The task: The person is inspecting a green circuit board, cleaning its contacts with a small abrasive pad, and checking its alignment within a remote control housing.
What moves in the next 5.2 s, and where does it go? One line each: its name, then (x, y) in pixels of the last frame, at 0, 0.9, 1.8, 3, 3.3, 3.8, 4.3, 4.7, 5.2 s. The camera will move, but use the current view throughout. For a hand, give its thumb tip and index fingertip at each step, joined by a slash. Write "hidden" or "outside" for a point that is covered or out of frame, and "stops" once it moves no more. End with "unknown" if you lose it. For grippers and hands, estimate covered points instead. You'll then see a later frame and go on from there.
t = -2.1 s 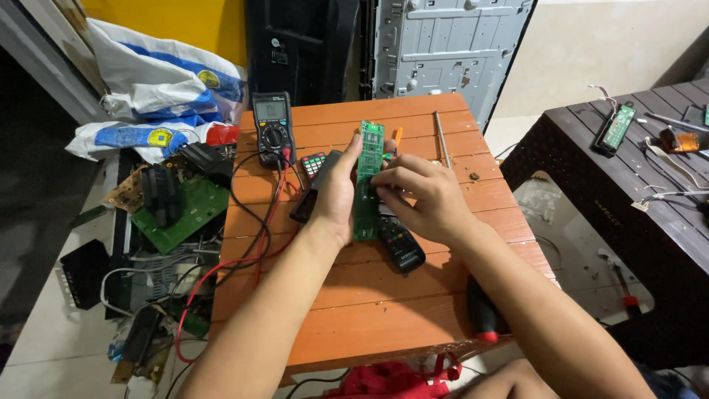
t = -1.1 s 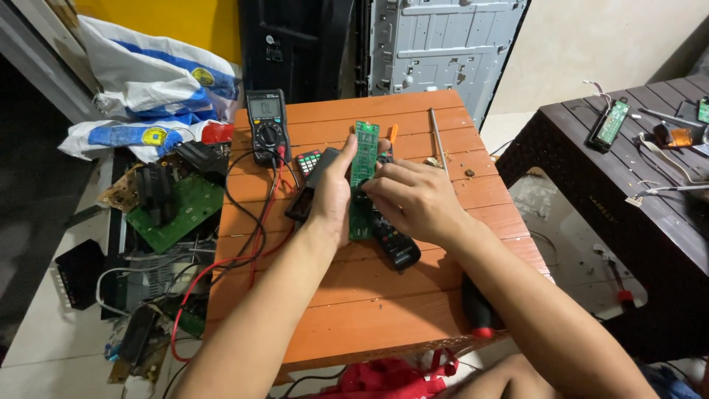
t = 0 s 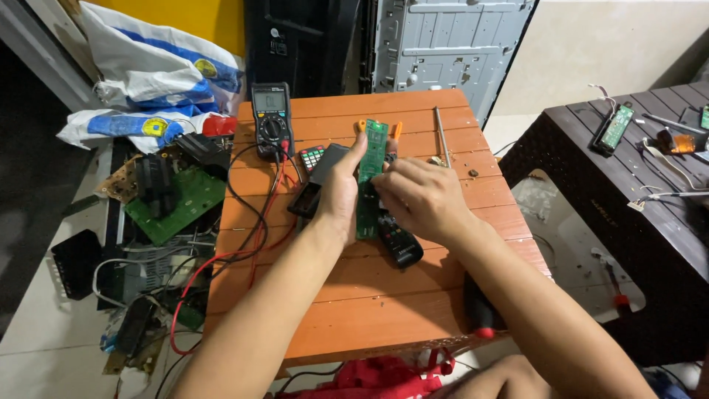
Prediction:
long green circuit board: (369, 180) (364, 177) (368, 179) (367, 180) (366, 179) (368, 178) (362, 173) stops
small dark abrasive pad: (372, 184) (367, 189) (373, 182) (366, 190) (365, 191) (366, 192) (390, 172) (393, 172) (397, 171)
left hand: (366, 130)/(397, 140) (362, 131)/(393, 139) (366, 127)/(400, 137) (365, 130)/(396, 141) (364, 127)/(396, 139) (366, 129)/(399, 141) (355, 126)/(387, 135) (339, 118)/(376, 118) (345, 124)/(376, 125)
right hand: (380, 183)/(377, 187) (375, 190)/(375, 194) (376, 181)/(378, 184) (372, 192)/(371, 194) (369, 193)/(371, 193) (368, 193)/(371, 195) (391, 175)/(391, 177) (366, 202)/(369, 203) (398, 172)/(395, 172)

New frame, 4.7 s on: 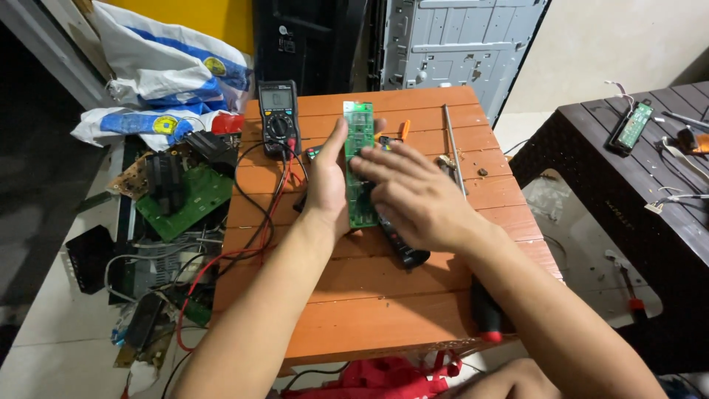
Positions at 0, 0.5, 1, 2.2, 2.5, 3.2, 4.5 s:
long green circuit board: (360, 165) (365, 167) (370, 168) stops
small dark abrasive pad: (400, 171) (404, 170) (384, 171) (379, 176) stops
left hand: (345, 116)/(384, 115) (352, 122)/(384, 123) (358, 120)/(397, 123) (371, 126)/(405, 133) (369, 124)/(406, 133) (369, 120)/(409, 130) (365, 120)/(401, 130)
right hand: (372, 202)/(375, 202) (405, 171)/(402, 171) (387, 173)/(383, 162) (382, 176)/(382, 173) (382, 178)/(382, 174) stops

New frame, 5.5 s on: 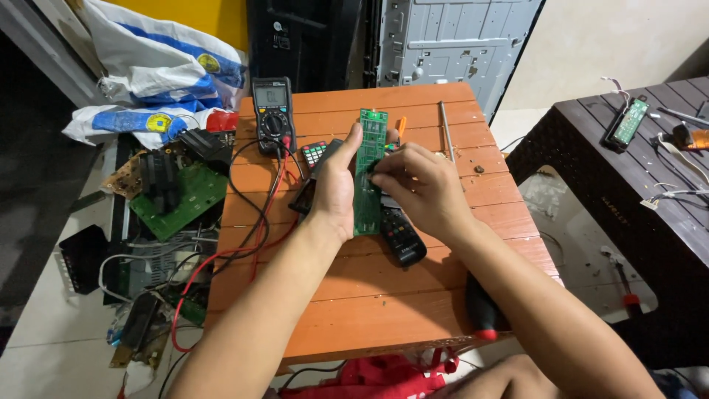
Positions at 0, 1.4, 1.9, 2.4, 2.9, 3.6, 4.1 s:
small dark abrasive pad: (373, 174) (374, 178) (374, 176) (374, 175) (369, 182) (369, 181) (414, 145)
left hand: (365, 121)/(404, 129) (366, 124)/(396, 131) (369, 126)/(398, 132) (366, 121)/(398, 130) (360, 123)/(391, 131) (367, 121)/(401, 131) (346, 120)/(383, 128)
right hand: (375, 174)/(378, 167) (377, 178)/(377, 179) (376, 177)/(377, 177) (378, 176)/(380, 176) (371, 181)/(373, 182) (370, 185)/(372, 182) (415, 146)/(415, 148)

